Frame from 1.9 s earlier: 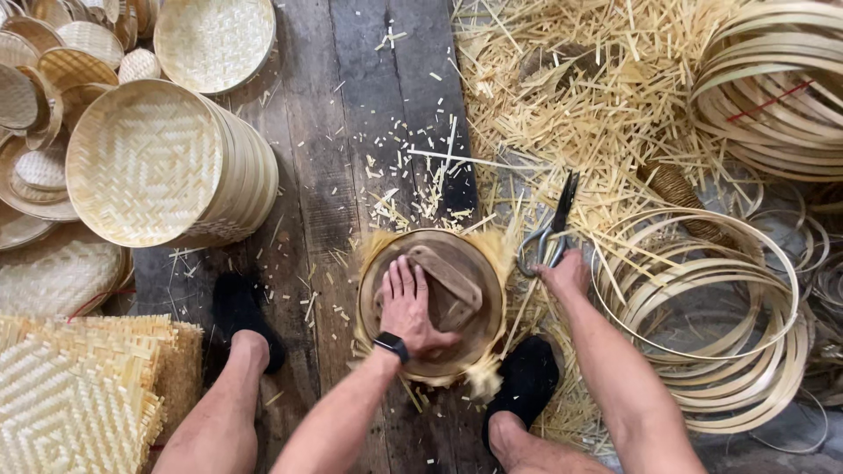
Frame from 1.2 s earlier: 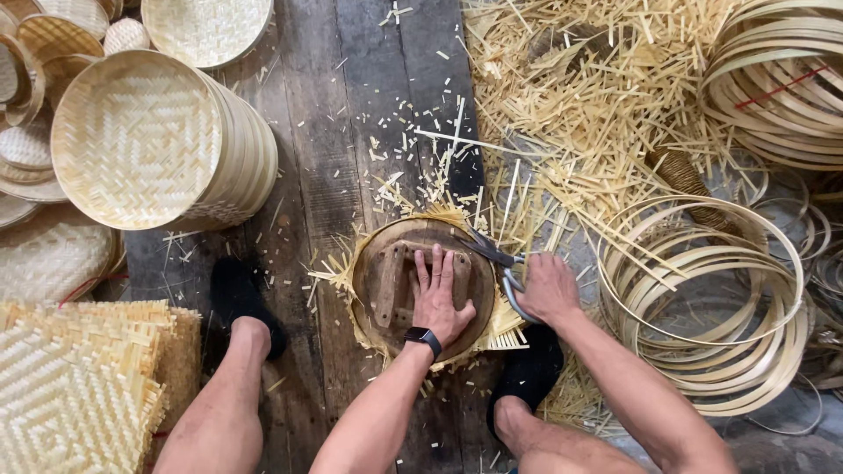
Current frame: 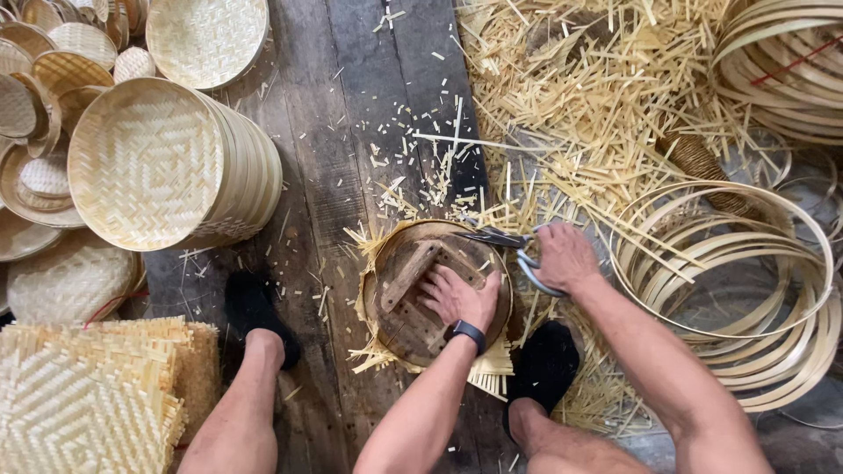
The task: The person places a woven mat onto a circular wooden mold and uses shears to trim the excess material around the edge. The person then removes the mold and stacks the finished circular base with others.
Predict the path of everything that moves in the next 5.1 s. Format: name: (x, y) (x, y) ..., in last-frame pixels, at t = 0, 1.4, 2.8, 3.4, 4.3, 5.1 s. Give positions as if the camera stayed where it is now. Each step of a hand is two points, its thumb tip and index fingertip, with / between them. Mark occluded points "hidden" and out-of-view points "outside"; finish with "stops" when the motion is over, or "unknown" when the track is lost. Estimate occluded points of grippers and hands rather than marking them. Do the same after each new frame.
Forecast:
metal shears: (519, 250) (507, 246) (496, 245) (503, 250) (503, 249) (569, 212)
left hand: (496, 276)/(433, 264) (462, 354)/(459, 289) (466, 339)/(456, 268) (478, 293)/(425, 268) (472, 332)/(448, 272) (447, 357)/(456, 291)
right hand: (522, 257)/(542, 239) (514, 241)/(530, 231) (508, 241)/(521, 231) (504, 248)/(527, 247) (525, 237)/(534, 242) (565, 217)/(583, 231)

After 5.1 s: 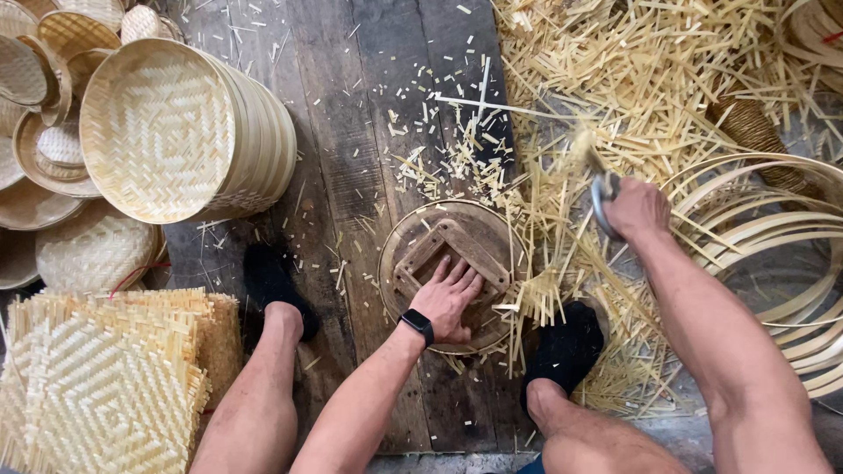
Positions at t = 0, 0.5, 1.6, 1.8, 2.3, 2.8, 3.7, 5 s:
round wooden mold: (453, 275) (453, 277) (456, 276) (456, 279) (454, 277) (456, 245) (563, 245) (668, 203)
round woven bamboo tray: (453, 275) (463, 269) (472, 267) (464, 274) (448, 280) (446, 252) (382, 243) outside
left hand: (467, 336)/(478, 270) (460, 205)/(456, 196) (418, 211)/(412, 223) (407, 230)/(401, 229) (382, 283)/(384, 290) (428, 311)/(425, 310) (379, 285)/(388, 287) (336, 73)/(327, 66)
right hand: (597, 193)/(616, 208) (536, 290)/(539, 290) (547, 290)/(552, 299) (610, 197)/(632, 190) (524, 295)/(529, 292) (519, 281)/(526, 282) (613, 269)/(587, 229) (640, 207)/(616, 194)

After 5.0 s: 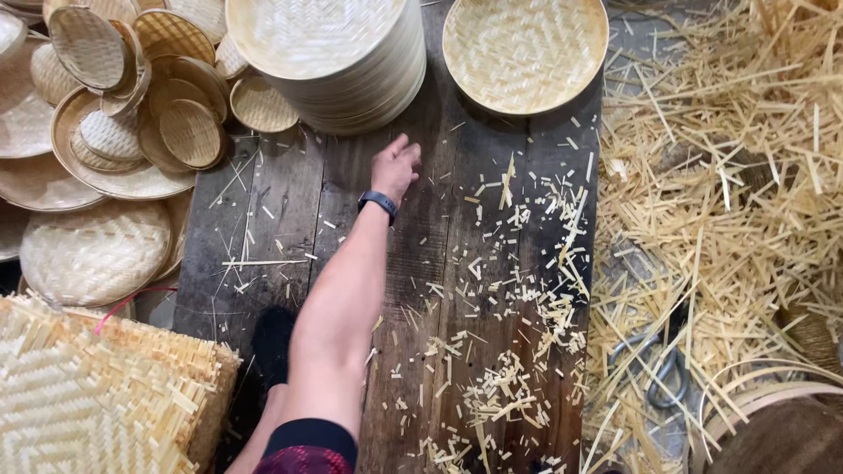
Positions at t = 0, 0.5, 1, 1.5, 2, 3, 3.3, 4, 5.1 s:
round wooden mold: (784, 441) (674, 448) (497, 352) (495, 349) (495, 349) hidden hidden hidden hidden
square woven bamboo mat: (86, 402) (86, 402) (86, 402) (26, 462) outside (493, 365) (507, 364) (498, 360) (507, 341)
left hand: (415, 149)/(404, 135) (494, 350)/(511, 365) (395, 369)/(388, 336) outside outside (412, 378)/(398, 369) (420, 395)/(410, 400) (415, 381)/(404, 370) outside
right hand: (739, 424)/(699, 387) (692, 437)/(633, 400) (579, 400)/(568, 384) (567, 453)/(561, 444) (566, 453)/(560, 444) (575, 431)/(637, 405) (505, 460)/(517, 411) (505, 456)/(513, 408) outside

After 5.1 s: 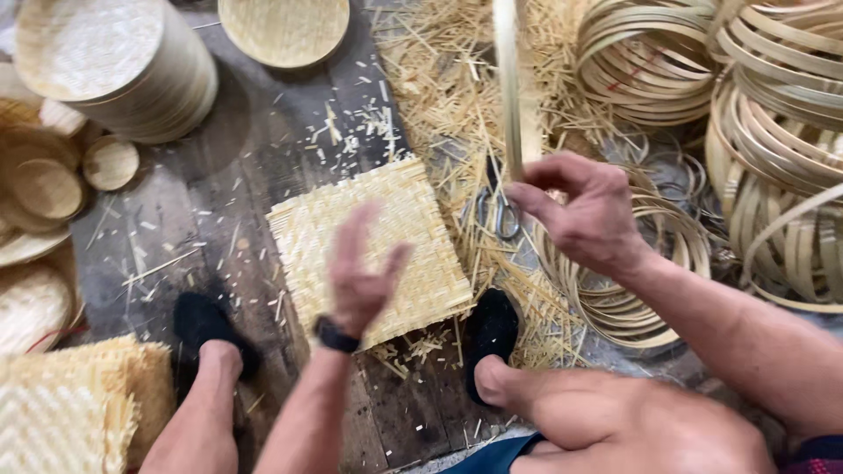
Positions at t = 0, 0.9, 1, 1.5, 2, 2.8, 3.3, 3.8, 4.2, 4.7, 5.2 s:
square woven bamboo mat: (371, 253) (371, 253) (371, 253) (371, 253) (371, 253) (371, 253) (371, 253) (385, 229) (388, 261) (387, 251) (388, 253)
thin bamboo hoop: (508, 92) (342, 231) (338, 240) (337, 238) (350, 256) (382, 248) (382, 241) (387, 226) (386, 246) stops
left hand: (407, 246)/(376, 207) (243, 264)/(260, 271) (235, 270)/(250, 280) (262, 279)/(258, 269) (292, 291)/(283, 287) (321, 277)/(315, 274) (314, 247)/(297, 235) (362, 166)/(360, 156) (367, 175)/(362, 188) (363, 170)/(363, 181) (334, 192)/(333, 211)
right hand: (516, 196)/(520, 189) (425, 169)/(410, 159) (415, 189)/(401, 179) (411, 211)/(413, 197) (414, 224)/(417, 217) (444, 210)/(448, 208) (429, 215)/(443, 195) (374, 294)/(369, 257) (385, 172)/(388, 179) (418, 165)/(425, 199) (424, 168)/(441, 184)

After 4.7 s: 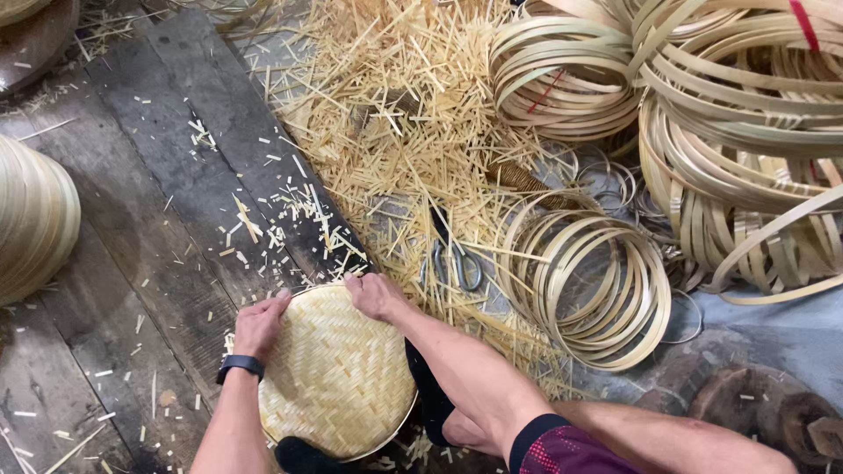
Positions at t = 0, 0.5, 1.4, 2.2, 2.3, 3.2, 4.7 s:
metal shears: (448, 250) (448, 250) (448, 250) (448, 250) (448, 250) (448, 250) (479, 376)
round wooden mold: hidden hidden hidden (359, 401) (355, 406) (344, 414) (355, 411)
square woven bamboo mat: (336, 369) (337, 370) (351, 381) (360, 388) (358, 395) (348, 400) (356, 408)
thin bamboo hoop: (336, 370) (339, 376) (355, 402) (360, 403) (357, 408) (346, 412) (355, 411)
left hand: (283, 296)/(286, 304) (253, 331)/(257, 349) (261, 437)/(281, 440) (303, 442)/(295, 433) (307, 450)/(293, 455) outside (326, 360)/(298, 334)
right hand: (349, 275)/(366, 308) (358, 282)/(380, 288) (405, 338)/(409, 336) (396, 357)/(398, 346) (397, 368)/(410, 360) (397, 392)/(422, 386) (463, 386)/(473, 368)

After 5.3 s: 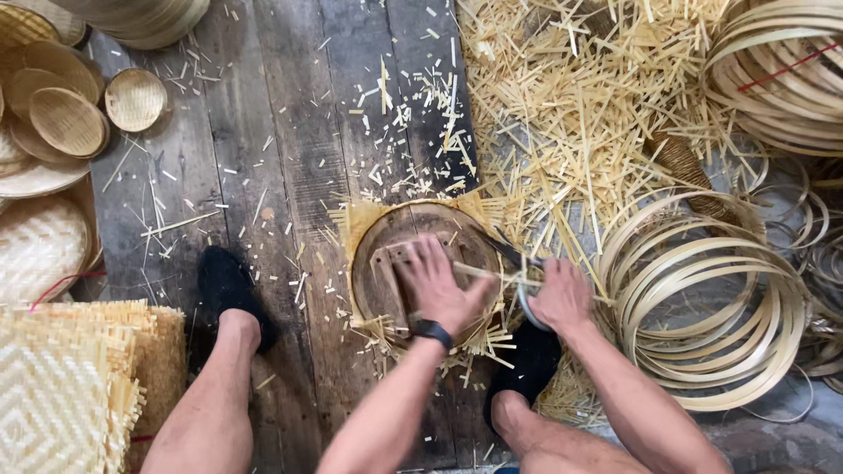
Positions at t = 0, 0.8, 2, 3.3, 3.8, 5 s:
metal shears: (523, 276) (521, 263) (498, 248) (507, 248) (499, 253) (492, 248)
round wooden mold: (424, 274) (423, 276) (420, 279) (419, 288) (415, 292) (407, 292)
square woven bamboo mat: (424, 274) (423, 276) (420, 279) (419, 288) (415, 292) (407, 292)
thin bamboo hoop: (424, 274) (423, 276) (420, 279) (419, 288) (415, 292) (407, 292)
left hand: (486, 281)/(429, 237) (458, 314)/(451, 249) (470, 277)/(420, 251) (448, 339)/(435, 275) (468, 280)/(396, 255) (439, 336)/(436, 271)
right hand: (531, 284)/(548, 273) (528, 266)/(547, 254) (507, 248)/(526, 243) (510, 259)/(536, 244) (508, 261)/(523, 246) (510, 247)/(516, 241)

